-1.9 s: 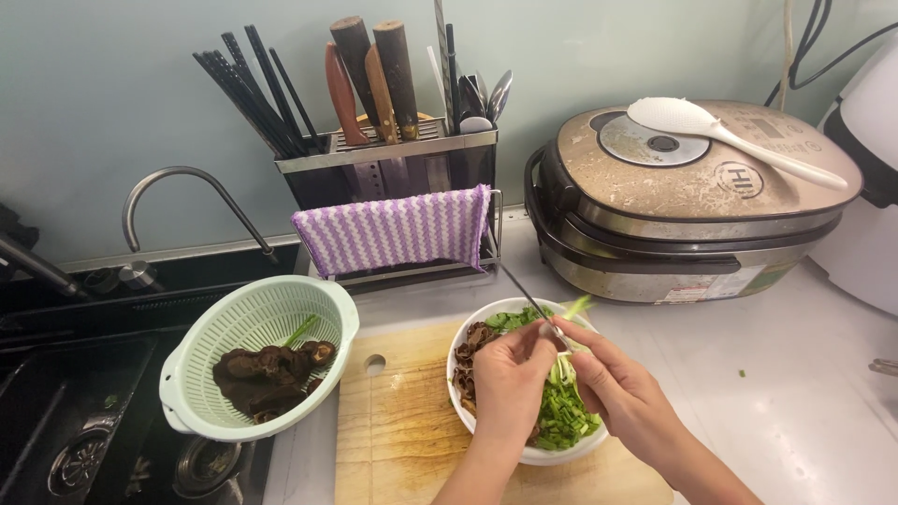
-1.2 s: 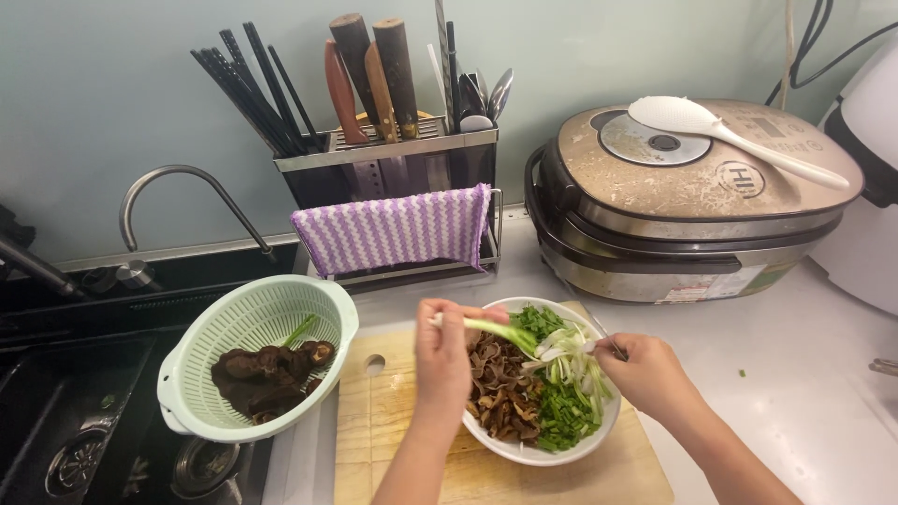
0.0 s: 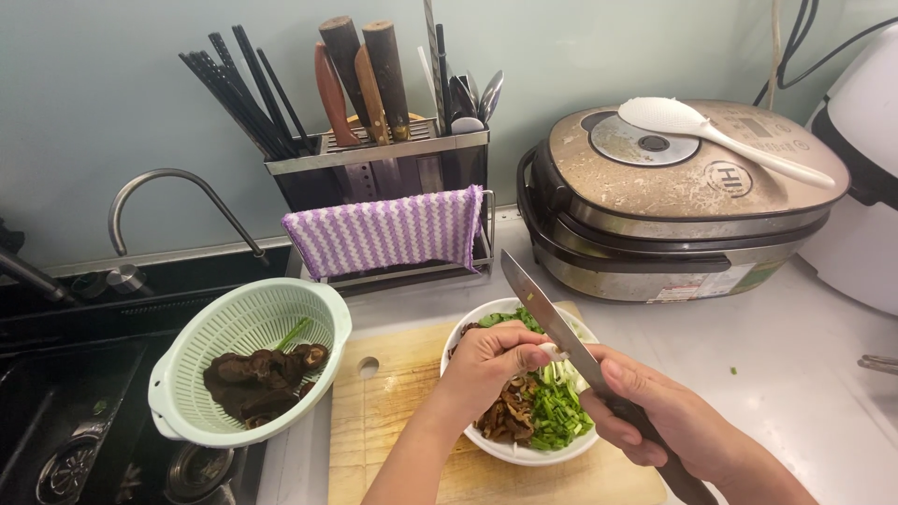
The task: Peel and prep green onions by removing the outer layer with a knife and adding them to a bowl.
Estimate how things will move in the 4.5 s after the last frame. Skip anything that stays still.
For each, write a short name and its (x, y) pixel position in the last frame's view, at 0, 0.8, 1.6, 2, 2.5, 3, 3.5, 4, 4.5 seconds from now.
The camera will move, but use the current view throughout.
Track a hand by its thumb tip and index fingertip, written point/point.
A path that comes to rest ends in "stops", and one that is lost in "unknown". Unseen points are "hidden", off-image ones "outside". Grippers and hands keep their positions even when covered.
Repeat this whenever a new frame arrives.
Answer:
dark-handled kitchen knife: (602, 380) (552, 335) (641, 316) (605, 352) (607, 362) (599, 377) (591, 371) (581, 369) (575, 357)
green onion stalk: (549, 351) (548, 335) (491, 303) (478, 316) (547, 343) (552, 347) (564, 352) (560, 348) (561, 330)
left hand: (544, 352)/(553, 349) (553, 337)/(568, 330) (486, 298)/(505, 299) (467, 303)/(501, 303) (547, 342)/(550, 349) (546, 344)/(550, 347) (563, 355)/(566, 354) (560, 345)/(531, 339) (569, 333)/(569, 336)
right hand: (612, 352)/(559, 362) (567, 349)/(546, 318) (653, 297)/(622, 308) (614, 329)/(610, 376) (618, 336)/(571, 334) (605, 349)/(562, 346) (605, 350)/(580, 365) (603, 349)/(596, 409) (589, 341)/(556, 360)

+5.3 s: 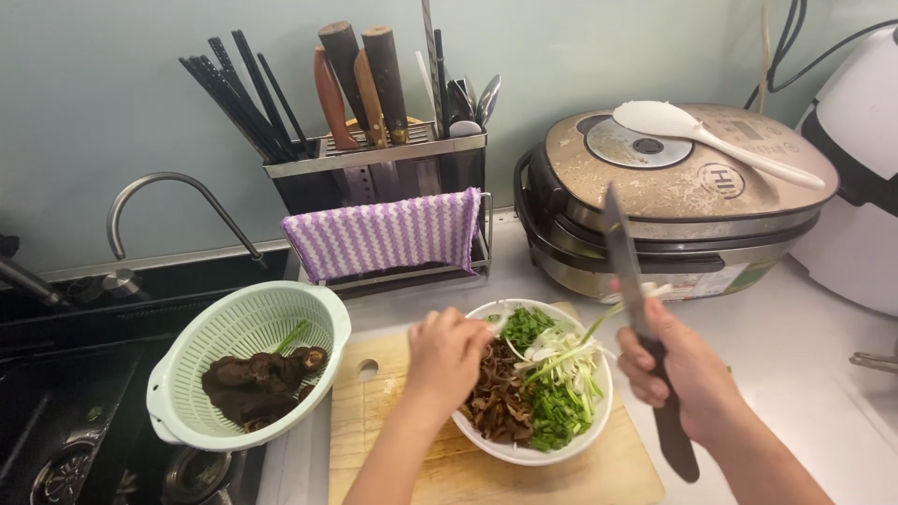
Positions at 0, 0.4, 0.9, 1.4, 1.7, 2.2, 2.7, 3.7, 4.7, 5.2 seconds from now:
dark-handled kitchen knife: (643, 330) (600, 362) (644, 370) (592, 390) (629, 367) (621, 372) (622, 395) (602, 409) (583, 422) (588, 415)
green onion stalk: (290, 338) (290, 338) (366, 319) (435, 302) (528, 313) (564, 364) (514, 357) (503, 383) (512, 398) (505, 376)
left hand: (489, 329)/(489, 331) (532, 359)/(537, 347) (429, 290)/(431, 287) (436, 312)/(430, 308) (522, 282)/(531, 293) (564, 376)/(562, 330) (491, 332)/(498, 328) (515, 371)/(527, 372) (528, 390)/(533, 387) (506, 364)/(512, 359)
right hand: (656, 299)/(605, 297) (603, 335)/(598, 382) (629, 347)/(623, 307) (576, 369)/(560, 337) (594, 363)/(582, 347) (594, 372)/(579, 369) (634, 374)/(590, 365) (599, 382)/(578, 372) (563, 390)/(551, 368) (590, 381)/(601, 445)

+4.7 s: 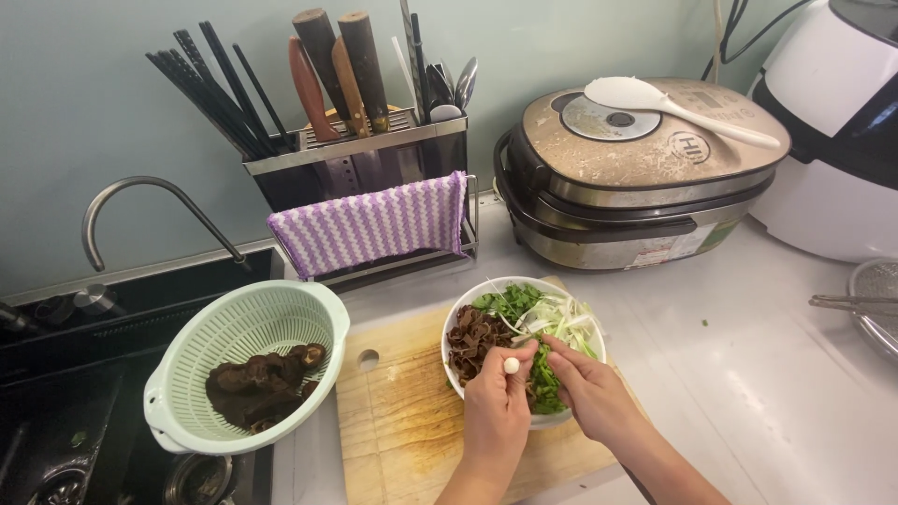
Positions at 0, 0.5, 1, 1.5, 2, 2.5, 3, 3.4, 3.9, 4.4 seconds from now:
dark-handled kitchen knife: (575, 386) (582, 376) (590, 396) (589, 374) (582, 342) (574, 358) (569, 365) (555, 358) (542, 346) (627, 315)
green onion stalk: (519, 356) (506, 343) (543, 363) (511, 328) (529, 342) (531, 333) (525, 340) (525, 339) (528, 333) (440, 309)
left hand: (525, 358)/(529, 356) (500, 339)/(505, 334) (552, 361)/(551, 364) (503, 339)/(503, 338) (527, 342)/(528, 348) (526, 332)/(528, 341) (519, 334)/(519, 349) (519, 332)/(522, 347) (520, 325)/(524, 321) (428, 302)/(429, 306)
right hand: (555, 358)/(540, 340) (581, 345)/(596, 402) (570, 361)/(563, 344) (565, 383)/(577, 356) (554, 360)/(589, 373) (580, 328)/(592, 393) (577, 337)/(539, 365) (562, 339)/(530, 349) (549, 330)/(528, 325) (626, 286)/(610, 310)

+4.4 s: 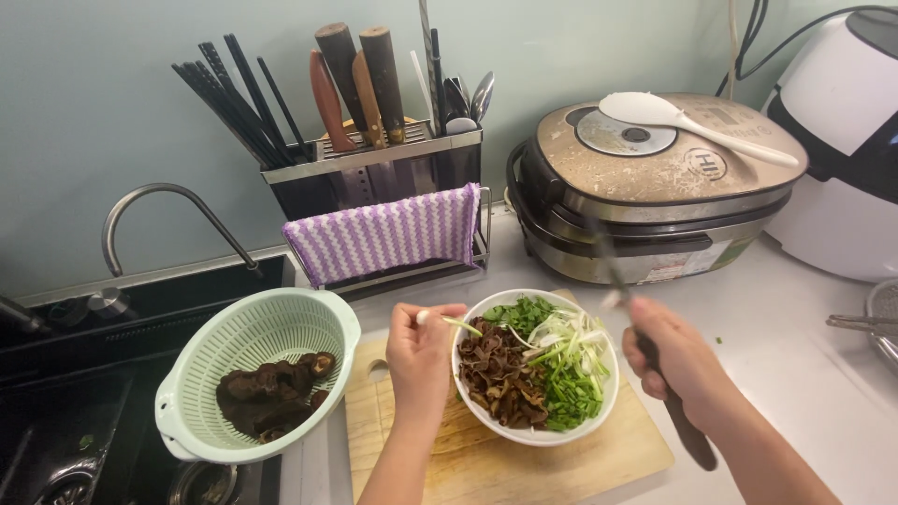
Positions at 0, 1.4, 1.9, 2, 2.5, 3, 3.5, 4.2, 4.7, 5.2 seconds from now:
dark-handled kitchen knife: (640, 331) (581, 380) (581, 378) (578, 379) (565, 372) (567, 353) (557, 351) (620, 304) (613, 309) (593, 329)
green onion stalk: (452, 321) (539, 353) (542, 352) (540, 354) (544, 360) (559, 344) (553, 343) hidden hidden hidden
left hand: (440, 313)/(441, 318) (531, 353)/(532, 346) (536, 355)/(536, 346) (536, 355)/(535, 347) (539, 362)/(540, 356) (551, 347)/(555, 348) (545, 353)/(541, 353) (550, 342)/(545, 326) (536, 338)/(527, 322) (541, 331)/(531, 335)
right hand: (640, 301)/(622, 325) (595, 354)/(542, 369) (597, 353)/(543, 368) (594, 351)/(537, 354) (578, 354)/(551, 372) (577, 357)/(555, 322) (570, 357)/(544, 331) (615, 326)/(612, 311) (607, 329)/(617, 334) (585, 341)/(568, 310)

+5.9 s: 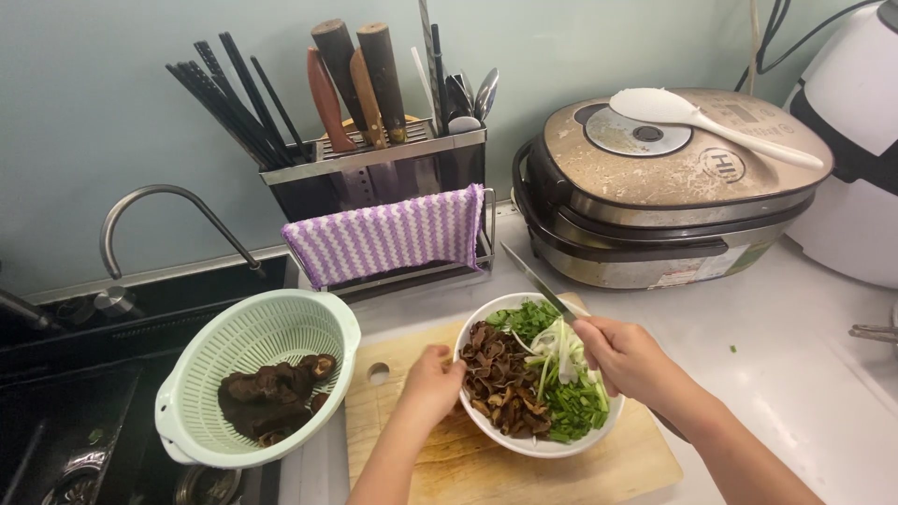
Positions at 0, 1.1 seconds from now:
white bowl of chopped vegetables: (539, 375) (493, 353)
left hand: (465, 366)/(450, 353) (408, 365)/(413, 349)
right hand: (580, 327)/(577, 347) (631, 323)/(638, 313)

